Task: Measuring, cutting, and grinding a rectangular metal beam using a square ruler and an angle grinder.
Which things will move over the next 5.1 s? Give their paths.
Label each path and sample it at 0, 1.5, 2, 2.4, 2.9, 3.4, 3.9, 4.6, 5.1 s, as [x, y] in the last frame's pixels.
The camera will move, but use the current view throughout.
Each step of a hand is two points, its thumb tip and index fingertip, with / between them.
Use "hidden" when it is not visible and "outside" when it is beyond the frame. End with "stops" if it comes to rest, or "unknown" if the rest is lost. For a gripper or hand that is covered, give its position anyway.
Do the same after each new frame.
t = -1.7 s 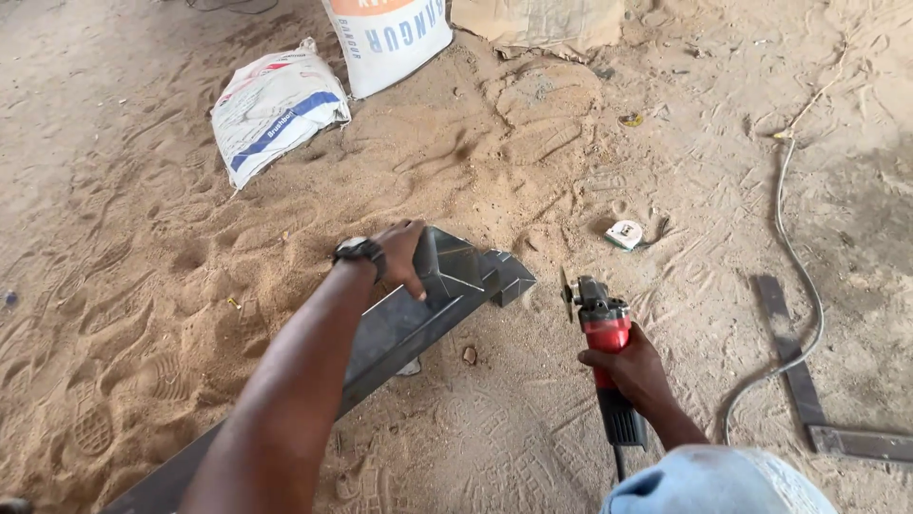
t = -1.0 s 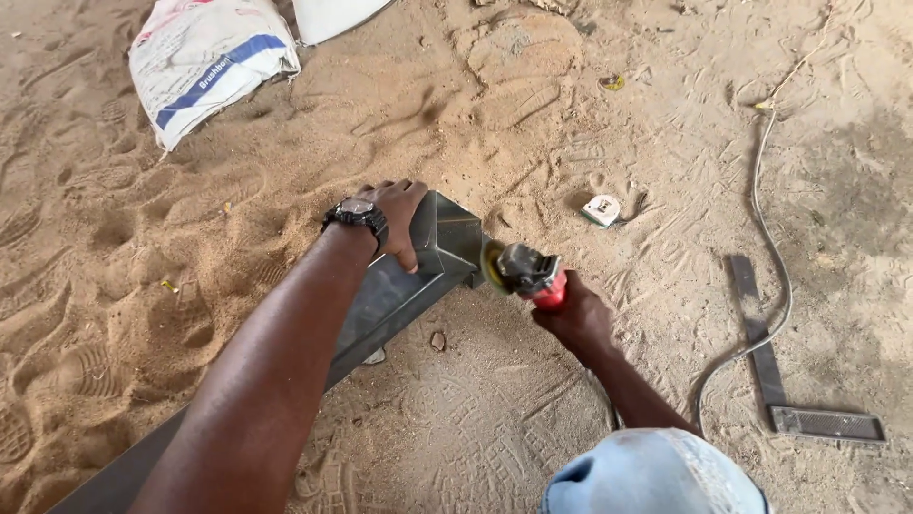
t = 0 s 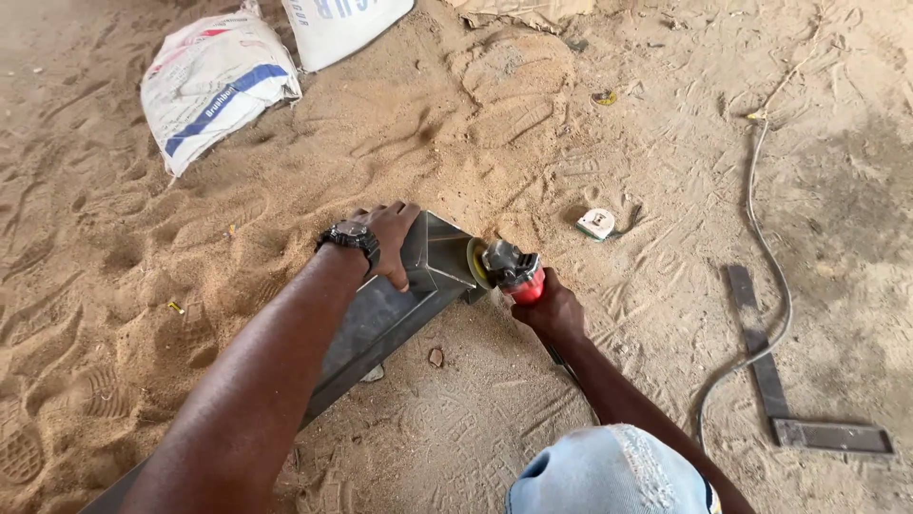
red and black angle grinder: [525, 284] [520, 287] [531, 338] [547, 316] [532, 287] [515, 286] [579, 326] [522, 324] [531, 315]
angle-cut metal tube piece: [439, 251] [433, 250] [431, 253] [426, 263] [421, 264] [422, 264] [414, 268] [422, 276] [418, 278]
left hand: [401, 293]/[414, 208] [398, 290]/[408, 209] [399, 290]/[403, 211] [437, 298]/[377, 225] [429, 297]/[383, 230] [423, 295]/[385, 233] [354, 265]/[376, 219] [411, 246]/[418, 226] [410, 251]/[414, 231]
right hand: [517, 315]/[540, 276] [516, 321]/[533, 278] [526, 365]/[542, 324] [533, 352]/[559, 322] [527, 325]/[542, 291] [517, 329]/[530, 287] [563, 352]/[589, 325] [500, 342]/[534, 314] [537, 316]/[542, 291]

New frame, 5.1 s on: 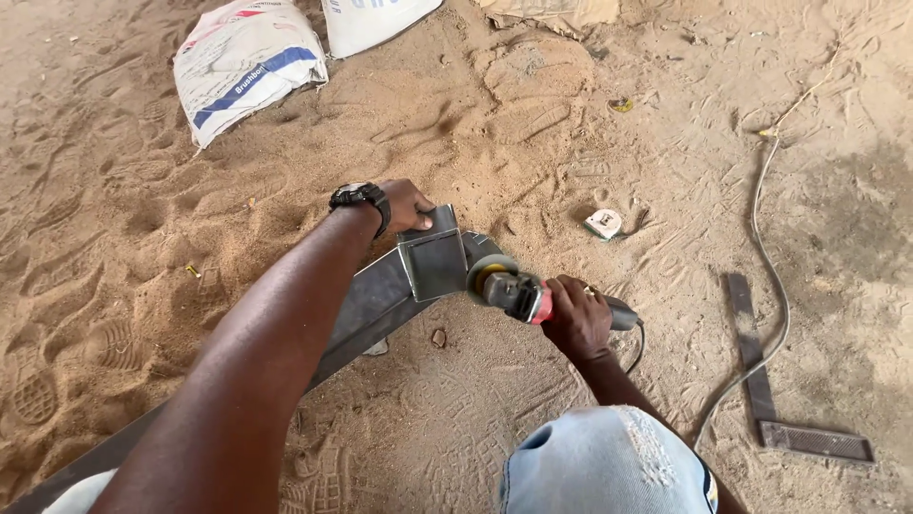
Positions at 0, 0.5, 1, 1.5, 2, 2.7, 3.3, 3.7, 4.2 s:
red and black angle grinder: [539, 303] [531, 304] [531, 274] [562, 260] [602, 325] [516, 305] [504, 302] [517, 328] [491, 339]
angle-cut metal tube piece: [432, 257] [432, 260] [431, 261] [443, 255] [445, 229] [434, 236] [432, 236] [438, 238] [440, 239]
left hand: [427, 229]/[432, 211] [427, 233]/[432, 213] [427, 235]/[433, 215] [436, 231]/[424, 212] [465, 243]/[432, 184] [445, 258]/[456, 187] [438, 255]/[451, 196] [422, 262]/[467, 198] [422, 256]/[474, 198]
right hand: [545, 305]/[552, 280] [535, 307]/[537, 280] [543, 274]/[539, 247] [565, 270]/[574, 247] [587, 353]/[609, 324] [497, 329]/[509, 308] [485, 327]/[498, 300] [500, 354]/[524, 328] [467, 351]/[493, 340]

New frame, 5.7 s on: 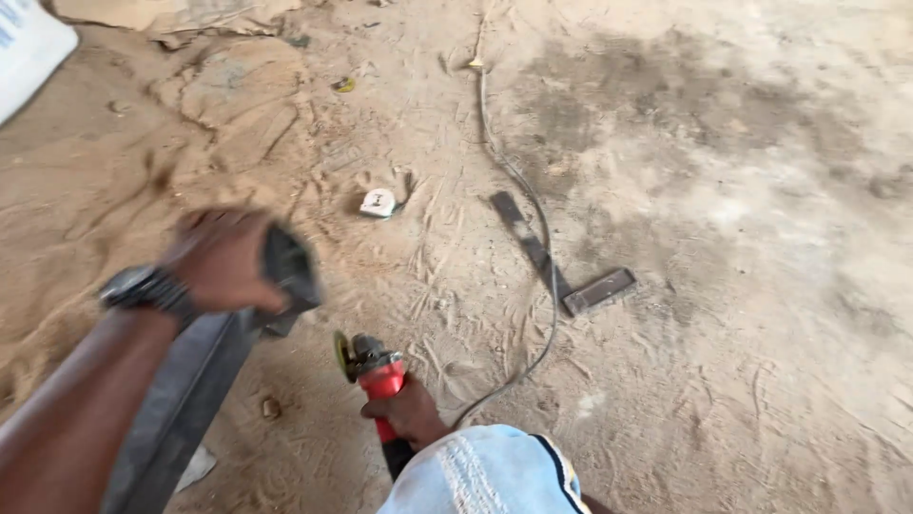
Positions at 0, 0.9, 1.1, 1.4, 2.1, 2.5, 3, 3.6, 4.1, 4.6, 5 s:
red and black angle grinder: [382, 383] [433, 382] [444, 370] [451, 364] [440, 359] [395, 341] [356, 353] [331, 318] [333, 314] [346, 342] [363, 364]
angle-cut metal tube piece: [285, 268] [656, 266] stops
angle-cut metal tube piece: [278, 323] [294, 299] [299, 292] [264, 231] [239, 343] [221, 333] [217, 339] [221, 339] [222, 337] [215, 341] [206, 344]
left hand: [280, 312]/[275, 226] [305, 299]/[284, 254] [302, 310]/[273, 259] [297, 250]/[297, 208] [219, 386]/[175, 291] [219, 369]/[157, 282] [169, 373]/[160, 318] [173, 384]/[162, 338] [176, 382]/[160, 337] [171, 380]/[153, 334] [171, 368]/[137, 335]
right hand: [367, 411]/[383, 387] [414, 400]/[423, 386] [424, 392]/[437, 376] [430, 383]/[441, 371] [422, 382]/[430, 360] [383, 377]/[402, 341] [350, 389]/[364, 341] [330, 354]/[345, 309] [338, 348]/[344, 299] [345, 374]/[353, 329] [360, 399]/[372, 355]

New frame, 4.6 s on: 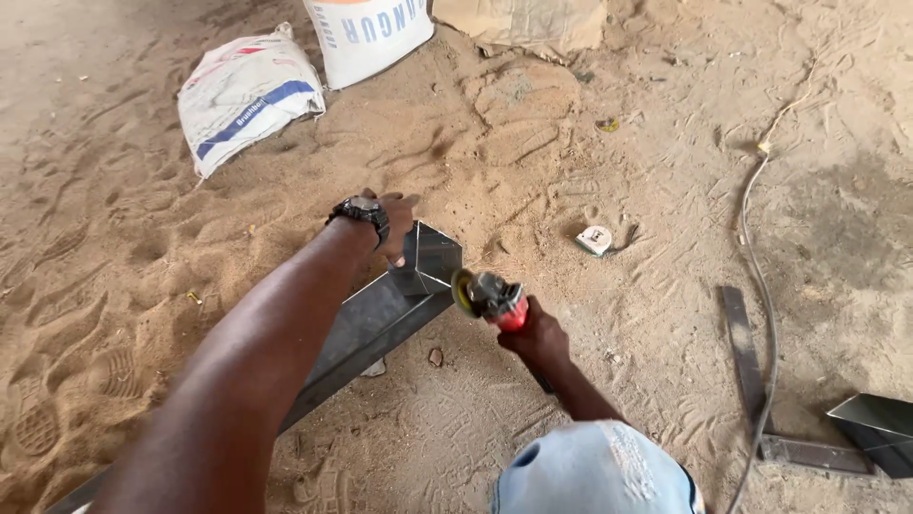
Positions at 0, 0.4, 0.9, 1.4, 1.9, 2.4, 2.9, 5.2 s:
red and black angle grinder: [511, 314] [518, 338] [476, 317] [533, 325] [575, 342] [679, 357] [798, 455] hidden
left hand: [394, 270]/[395, 235] [396, 263]/[387, 230] [404, 257]/[381, 190] [467, 406]/[471, 395] [587, 451]/[579, 440] [630, 479]/[597, 433] [637, 400]/[609, 352] [244, 311]/[215, 262]
right hand: [499, 339]/[520, 307] [503, 364]/[527, 336] [461, 347]/[490, 319] [513, 348]/[531, 334] [556, 346]/[554, 353] [673, 369]/[658, 363] [725, 397]/[717, 400] [691, 310]/[715, 283]

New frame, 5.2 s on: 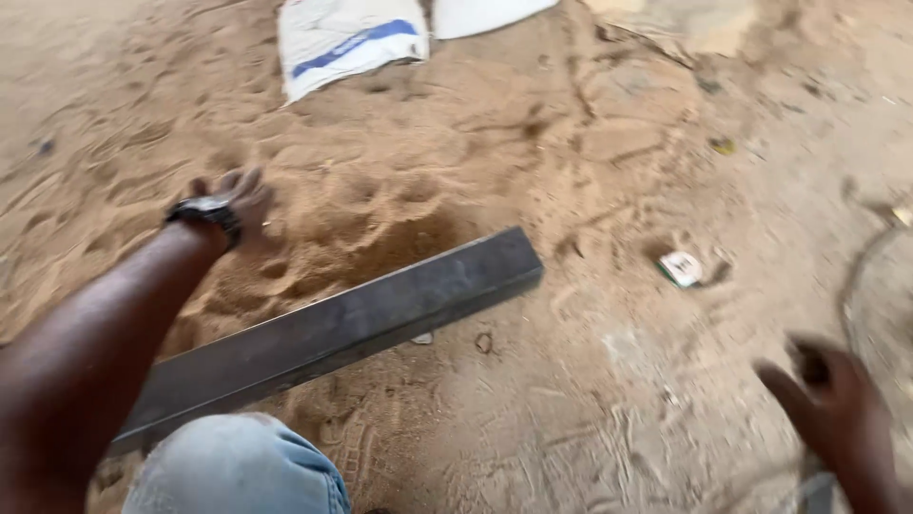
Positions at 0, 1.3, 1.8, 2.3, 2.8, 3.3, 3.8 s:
long rectangular metal beam: [307, 343] [307, 343] [290, 349] [318, 339] [318, 337] [340, 297] [436, 268]
left hand: [289, 252]/[270, 193] [214, 473]/[177, 386] [252, 408]/[256, 345] [254, 415]/[264, 346] [248, 366]/[252, 342] unknown

